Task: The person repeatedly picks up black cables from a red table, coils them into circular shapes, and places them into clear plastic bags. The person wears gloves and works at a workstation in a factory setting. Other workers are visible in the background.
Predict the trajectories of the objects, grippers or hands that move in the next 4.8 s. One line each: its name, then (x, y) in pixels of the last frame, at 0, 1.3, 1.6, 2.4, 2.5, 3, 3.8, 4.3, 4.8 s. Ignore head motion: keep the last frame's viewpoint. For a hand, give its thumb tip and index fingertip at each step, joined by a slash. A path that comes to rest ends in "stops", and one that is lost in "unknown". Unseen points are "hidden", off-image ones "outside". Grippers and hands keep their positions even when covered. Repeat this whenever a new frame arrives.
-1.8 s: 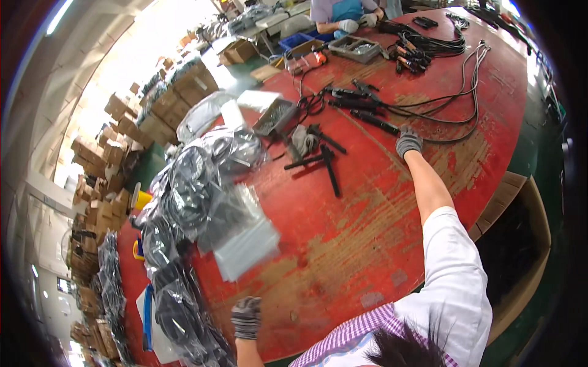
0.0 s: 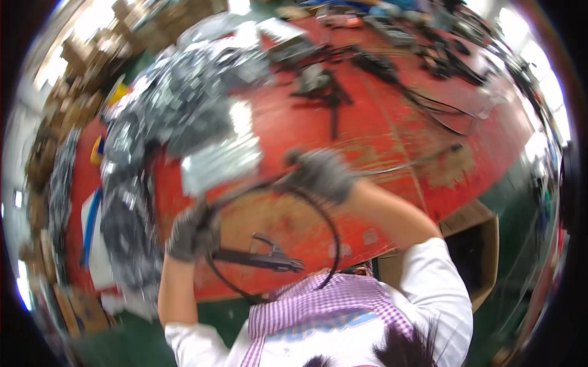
black cable with electrode holder: (271, 240) (285, 217) (284, 219) (283, 241) stops
black wire brush: (334, 117) (334, 117) (334, 117) (334, 117) (344, 108) (288, 230) (287, 241) stops
left hand: (200, 206)/(211, 222) (310, 255)/(298, 249) (244, 217)/(234, 202) (254, 242)/(250, 229) (253, 242)/(250, 229) (254, 243)/(249, 231) (247, 229)/(242, 221) (238, 215)/(238, 209) (220, 170)/(231, 171)
right hand: (292, 179)/(296, 169) (311, 194)/(315, 180) (306, 201)/(299, 187) (337, 130)/(352, 124) (338, 122)/(351, 120) (301, 254)/(308, 227) (236, 167)/(238, 162) (236, 172)/(240, 167) (219, 163)/(228, 159)

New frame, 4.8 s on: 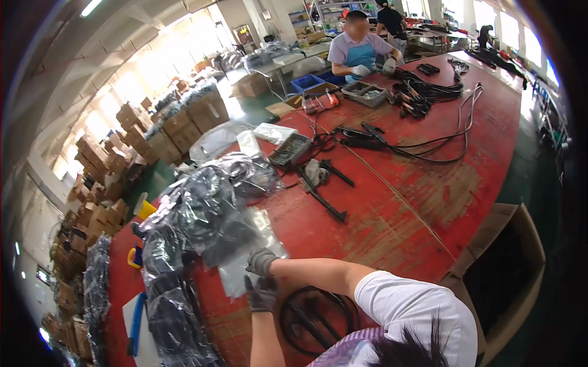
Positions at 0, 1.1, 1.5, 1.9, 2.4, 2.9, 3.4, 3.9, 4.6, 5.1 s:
black cable with electrode holder: (314, 321) (314, 321) (314, 321) (314, 321) (314, 321) (305, 333) (229, 268) (212, 200) (212, 200) hidden
black wire brush: (322, 318) (322, 318) (322, 318) (322, 318) (322, 318) (316, 330) (244, 268) hidden hidden hidden
clear plastic bag: (250, 266) (257, 282) (247, 275) (263, 270) (309, 279) (307, 324) (226, 263) (212, 200) (212, 200) hidden
black cable with electrode holder: hidden hidden hidden (381, 144) (381, 144) (381, 144) (381, 144) (381, 144) (385, 139) (337, 231)
left hand: (250, 277)/(259, 275) (252, 302)/(246, 301) (245, 287)/(244, 282) (254, 303)/(249, 289) (289, 333)/(283, 327) outside/(298, 365) (158, 261)/(160, 257) (237, 311)/(236, 308) (293, 314)/(291, 308) (310, 278)/(313, 270)
right hand: (248, 271)/(254, 266) (264, 266)/(266, 262) (261, 268)/(260, 265) (295, 265)/(293, 261) (356, 313)/(338, 309) (357, 325)/(342, 325) (237, 209)/(235, 209) (323, 226)/(325, 224) (370, 130)/(371, 128) (329, 244)/(335, 231)

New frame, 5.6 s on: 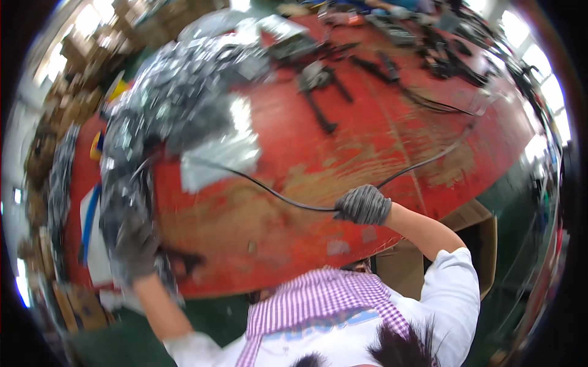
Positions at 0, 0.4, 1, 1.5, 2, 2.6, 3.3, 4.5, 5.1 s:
black cable with electrode holder: (266, 190) (227, 232) (221, 208) (274, 225) (277, 228) (273, 239) (266, 237) stops
black wire brush: (319, 112) (319, 112) (319, 112) (319, 112) (319, 112) (320, 112) (276, 222) (270, 238) (270, 238)
left hand: (135, 228)/(139, 218) (148, 210)/(159, 228) (205, 166)/(215, 186) (312, 263)/(301, 255) (284, 221)/(263, 200) (259, 238)/(239, 225) (254, 236)/(239, 223) (226, 215)/(229, 222) (218, 203)/(215, 205)
right hand: (337, 215)/(347, 208) (331, 155)/(335, 152) (238, 164)/(253, 149) (298, 191)/(298, 179) (294, 201)/(285, 185) (326, 107)/(311, 100) (290, 234)/(288, 238) (228, 159)/(234, 156) (220, 158)/(228, 154)

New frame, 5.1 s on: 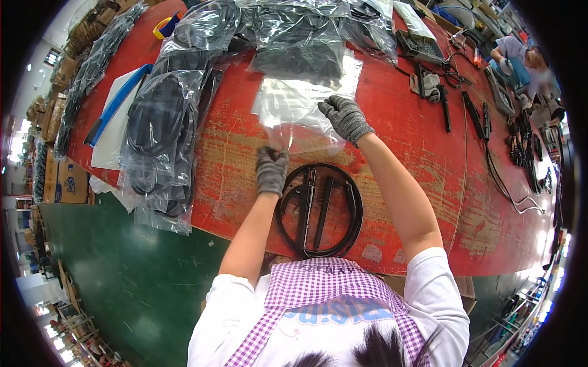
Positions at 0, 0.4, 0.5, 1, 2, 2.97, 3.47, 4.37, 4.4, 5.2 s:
black cable with electrode holder: (317, 211) (317, 211) (317, 211) (317, 211) (277, 140) (297, 10) (297, 10) hidden hidden hidden
black wire brush: (323, 211) (323, 211) (323, 211) (323, 211) (253, 183) hidden hidden hidden hidden hidden
clear plastic bag: (301, 117) (304, 112) (318, 116) (333, 145) (288, 126) (297, 10) (297, 10) hidden hidden hidden
black cable with electrode holder: (481, 136) (481, 136) (481, 136) (481, 136) (481, 136) (481, 136) (484, 145) (512, 160) (514, 163) (295, 106)
left hand: (286, 146)/(282, 146) (287, 122)/(283, 114) (290, 125)/(288, 119) (286, 163)/(302, 146) (157, 99)/(165, 89) outside/(351, 366) (376, 283)/(380, 265) (408, 171)/(416, 162) (419, 161)/(426, 152) (167, 94)/(174, 98)
right hand: (320, 105)/(327, 105) (319, 120)/(324, 113) (320, 137)/(321, 126) (363, 195)/(361, 175) (356, 68)/(344, 61) (404, 187)/(400, 183) (478, 154)/(484, 147) (489, 144)/(491, 144) (485, 151)/(487, 149) (423, 190)/(425, 190)

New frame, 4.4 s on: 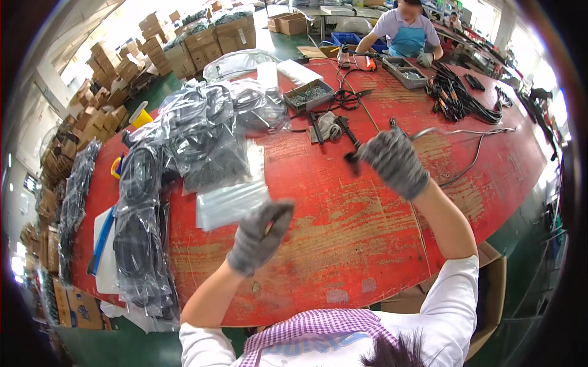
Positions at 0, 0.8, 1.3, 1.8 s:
black cable with electrode holder: (400, 142) (196, 225) (215, 255) (183, 245)
left hand: (287, 218)/(291, 207) (129, 236)/(134, 237) (218, 225)/(226, 236) (130, 228)/(139, 244)
right hand: (368, 157)/(370, 152) (356, 220)/(361, 218) (219, 257)/(226, 236) (357, 216)/(361, 212)

